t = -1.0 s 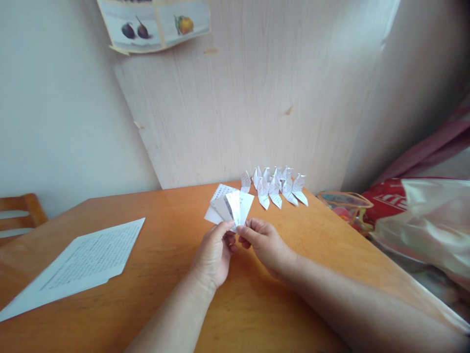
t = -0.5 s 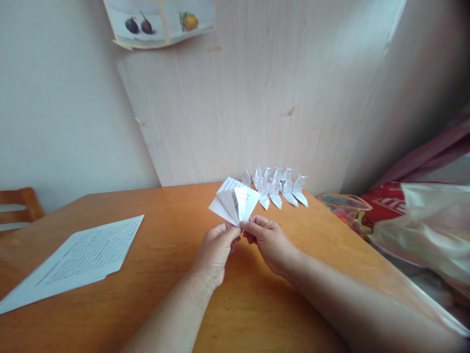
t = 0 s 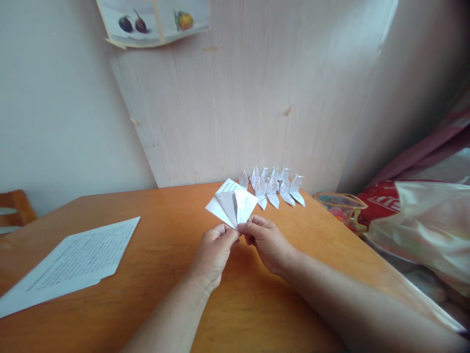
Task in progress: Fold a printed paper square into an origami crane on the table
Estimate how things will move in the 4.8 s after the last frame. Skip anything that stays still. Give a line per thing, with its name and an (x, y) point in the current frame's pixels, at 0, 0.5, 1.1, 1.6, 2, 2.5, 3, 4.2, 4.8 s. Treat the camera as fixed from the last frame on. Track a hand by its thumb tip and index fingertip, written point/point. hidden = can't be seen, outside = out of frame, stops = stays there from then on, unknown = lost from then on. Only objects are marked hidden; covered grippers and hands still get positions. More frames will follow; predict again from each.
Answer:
left hand: (240, 230)/(242, 235) (243, 231)/(246, 233) (243, 228)/(244, 232) (244, 229)/(246, 229) (244, 230)/(247, 230) stops
right hand: (241, 228)/(247, 232) (244, 225)/(249, 231) (244, 225)/(248, 229) (245, 225)/(248, 227) (246, 224)/(249, 225) (247, 222)/(250, 225) (247, 222)/(249, 223) (250, 218)/(249, 218) (251, 217)/(250, 213)

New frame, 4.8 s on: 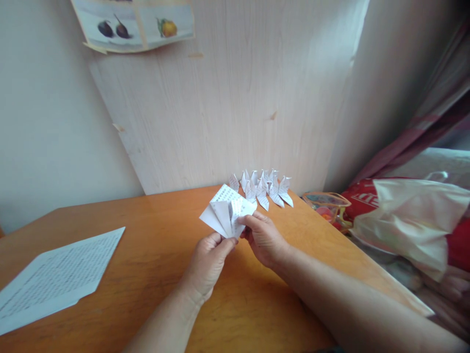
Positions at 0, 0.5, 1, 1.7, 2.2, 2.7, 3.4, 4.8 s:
left hand: (237, 237)/(240, 234) (238, 237)/(241, 238) (237, 236)/(240, 231) (238, 238)/(241, 237) (240, 241)/(240, 247) (234, 237)/(235, 243) (237, 240)/(239, 244) (237, 237)/(239, 243)
right hand: (241, 222)/(239, 218) (242, 219)/(241, 219) (238, 225)/(237, 221) (242, 219)/(240, 216) (247, 212)/(246, 209) (242, 211)/(239, 216) (236, 217)/(236, 224) (240, 213)/(243, 223)

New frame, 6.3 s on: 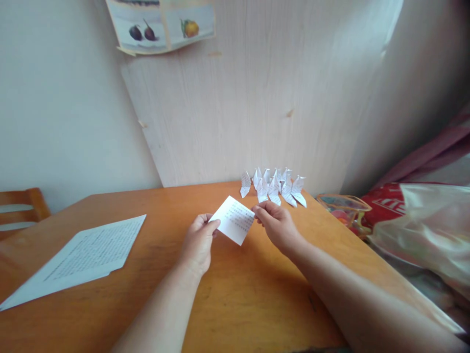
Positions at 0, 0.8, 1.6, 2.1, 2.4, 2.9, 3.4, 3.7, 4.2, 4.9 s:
partly folded printed paper square: (234, 220) (234, 244) (231, 250) (231, 250) (231, 250) (231, 245) stops
left hand: (221, 221)/(216, 219) (222, 237)/(218, 233) (214, 253)/(221, 251) (212, 256)/(220, 256) (213, 257)/(219, 258) (212, 255)/(219, 257) (210, 252)/(217, 258) (209, 251)/(217, 259) (209, 250)/(216, 259) (223, 251)/(214, 259)
right hand: (255, 208)/(254, 215) (240, 283)/(235, 248) (242, 273)/(240, 265) (241, 274)/(236, 265) (242, 271)/(238, 267) (241, 246)/(249, 257) (242, 246)/(251, 253) (243, 247)/(251, 254) stops

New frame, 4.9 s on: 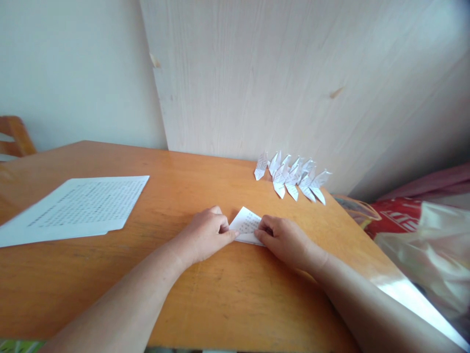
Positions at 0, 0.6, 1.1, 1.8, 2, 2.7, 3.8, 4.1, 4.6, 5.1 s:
left hand: (236, 232)/(225, 238) (239, 234)/(225, 239) (239, 234)/(225, 239) (237, 234)/(224, 239) (237, 234)/(224, 239) (224, 221)/(225, 240) (214, 230)/(220, 233) (235, 242)/(244, 247) (244, 262)/(251, 255) (246, 264)/(250, 250)
right hand: (260, 232)/(265, 237) (263, 230)/(264, 226) (273, 259)/(266, 249) (270, 270)/(267, 253) (271, 270)/(267, 252) (272, 269)/(263, 246) (274, 269)/(266, 250) (272, 266)/(265, 248) (275, 268)/(266, 248) (276, 272)/(265, 252)

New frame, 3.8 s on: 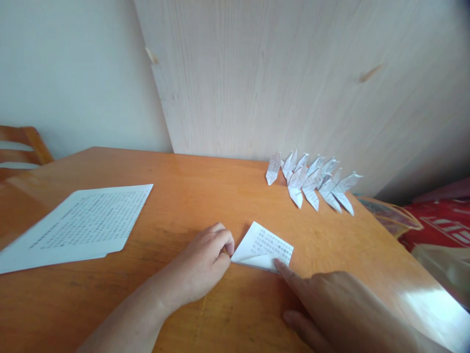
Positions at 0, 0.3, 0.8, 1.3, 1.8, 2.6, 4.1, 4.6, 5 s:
left hand: (221, 253)/(228, 259) (245, 274)/(257, 280) (258, 300)/(266, 287) (260, 300)/(264, 279) (233, 259)/(246, 250) (229, 256)/(241, 263) (241, 259)/(237, 264) (240, 255)/(235, 265) (244, 259)/(236, 264)
right hand: (295, 308)/(283, 278) (292, 304)/(283, 276) (295, 306)/(283, 276) (297, 310)/(281, 280) (291, 294)/(284, 281) (275, 266)/(273, 268) (274, 257)/(280, 263) stops

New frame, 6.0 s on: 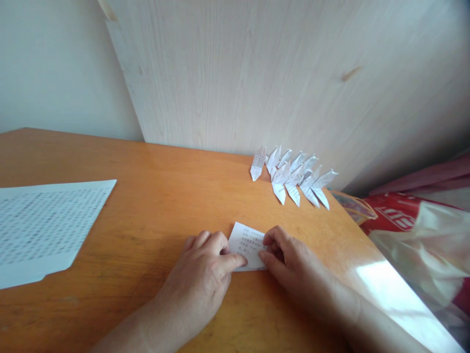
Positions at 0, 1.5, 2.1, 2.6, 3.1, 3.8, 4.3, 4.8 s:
partly folded printed paper square: (248, 247) (249, 246) (249, 246) (250, 247) (254, 251) (258, 257) stops
left hand: (227, 265)/(247, 267) (230, 268)/(245, 270) (241, 271)/(256, 270) (249, 291)/(268, 276) (255, 295)/(264, 282) (250, 295)/(264, 277) (250, 296)/(265, 277) (244, 295)/(266, 273)
right hand: (266, 255)/(268, 252) (265, 257)/(265, 257) (264, 256)/(266, 254) (263, 256)/(262, 249) (281, 264)/(266, 253) (283, 288)/(275, 277) (280, 288)/(271, 280) (279, 287)/(267, 275)

